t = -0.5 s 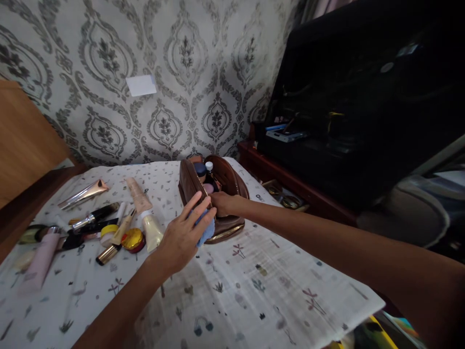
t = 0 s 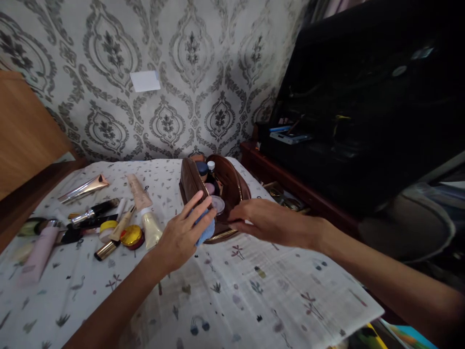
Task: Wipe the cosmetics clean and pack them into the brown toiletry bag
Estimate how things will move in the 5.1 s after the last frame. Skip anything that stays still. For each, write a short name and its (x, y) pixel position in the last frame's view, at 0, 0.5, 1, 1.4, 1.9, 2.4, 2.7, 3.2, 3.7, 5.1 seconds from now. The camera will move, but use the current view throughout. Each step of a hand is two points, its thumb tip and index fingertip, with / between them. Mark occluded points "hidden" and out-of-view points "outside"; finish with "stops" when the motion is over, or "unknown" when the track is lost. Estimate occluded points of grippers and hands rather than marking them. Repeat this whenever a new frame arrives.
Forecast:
blue cleaning cloth: (207, 230) (208, 231) (168, 241) (139, 240) (128, 246) (84, 234) (117, 219) (75, 228) (94, 231) (97, 230)
cream tube with white cap: (151, 228) (151, 228) (151, 228) (151, 228) (147, 222) (154, 220) (155, 216) stops
left hand: (189, 229)/(215, 211) (189, 227)/(217, 210) (161, 248)/(178, 229) (131, 246)/(141, 223) (128, 245)/(138, 229) (81, 226)/(83, 211) (116, 224)/(124, 207) (72, 230)/(79, 213) (91, 233)/(100, 222) (113, 235)/(109, 226)
right hand: (228, 219)/(228, 224) (241, 241)/(225, 227) (228, 244)/(217, 224) (184, 268)/(173, 267) (154, 244)/(145, 233) (167, 229)/(159, 222) (164, 230)/(160, 222) (162, 232)/(159, 225) (162, 233)/(159, 230) (162, 234)/(157, 232)

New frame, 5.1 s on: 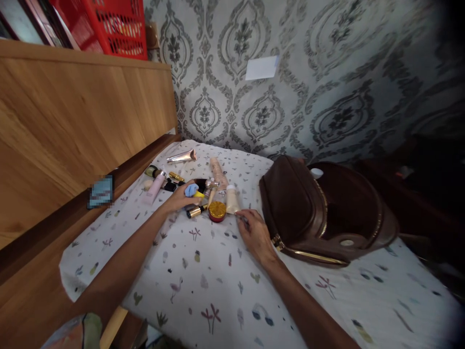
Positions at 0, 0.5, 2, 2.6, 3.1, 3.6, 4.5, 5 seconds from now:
blue cleaning cloth: (191, 190) (190, 189) (189, 197) (198, 207) (203, 208) (210, 212) (202, 210) (207, 212)
small jar with yellow lid: (198, 196) (200, 194) hidden (209, 215) (220, 215) (231, 216) (213, 219) (224, 224)
left hand: (201, 199)/(197, 191) (202, 196)/(196, 192) (196, 199)/(202, 192) (210, 212)/(211, 208) (213, 215)/(214, 206) (221, 217)/(221, 201) (208, 225)/(212, 205) (214, 230)/(220, 211)
right hand: (239, 219)/(234, 215) (240, 219)/(234, 214) (240, 219)/(233, 214) (240, 219)/(233, 215) (240, 221)/(234, 214) (241, 221)/(235, 214) (236, 220)/(232, 212) (221, 234)/(220, 215)

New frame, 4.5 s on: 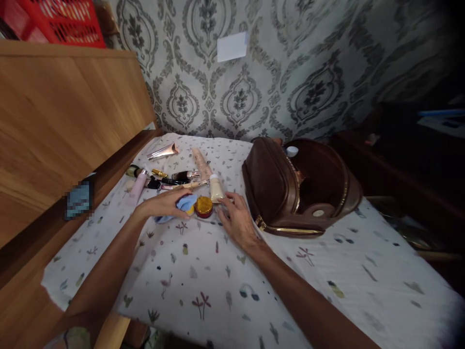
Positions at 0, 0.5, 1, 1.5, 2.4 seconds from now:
blue cleaning cloth: (185, 204) (186, 206) (200, 213) stops
small jar with yellow lid: (190, 211) (200, 215) (216, 219) (218, 219) (220, 221)
left hand: (191, 218)/(196, 197) (194, 222)/(201, 202) (213, 229)/(218, 211) (216, 221)/(210, 214) (216, 227)/(217, 214)
right hand: (219, 208)/(215, 201) (201, 225)/(200, 207) (213, 228)/(216, 218) (215, 228)/(222, 214) (227, 214)/(218, 225)

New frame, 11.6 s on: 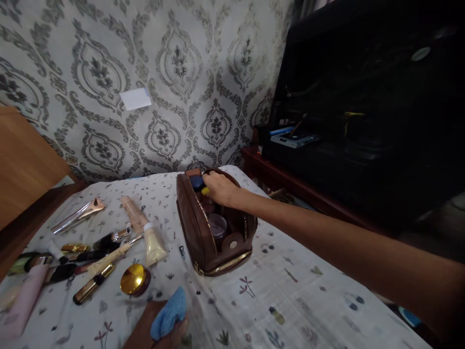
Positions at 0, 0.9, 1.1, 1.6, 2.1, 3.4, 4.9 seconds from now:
blue cleaning cloth: hidden (169, 314) (169, 313) (169, 315) (168, 317) (100, 277) (56, 285)
right hand: (208, 194)/(206, 186) (212, 219)/(206, 219) (214, 218)/(209, 220) (217, 252)/(219, 263) (226, 271)/(213, 257) (128, 313)/(131, 300) (138, 317)/(126, 324)

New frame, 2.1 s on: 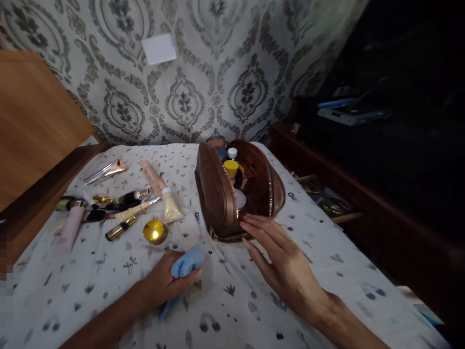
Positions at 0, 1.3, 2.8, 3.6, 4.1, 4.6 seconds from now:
blue cleaning cloth: (186, 265) (127, 224) (94, 224) (88, 212) (97, 239) (110, 255)
foundation bottle with black cap: (102, 215) hidden hidden hidden (120, 237) (142, 243)
left hand: (201, 268)/(193, 279) (127, 220)/(131, 214) (83, 227)/(98, 212) (96, 214)/(97, 207) (112, 229)/(127, 210) (116, 226)/(132, 212)
right hand: (248, 238)/(236, 224) (152, 254)/(154, 246) (160, 259)/(150, 262) (164, 259)/(153, 258) (153, 261)/(150, 247) (150, 261)/(155, 242)

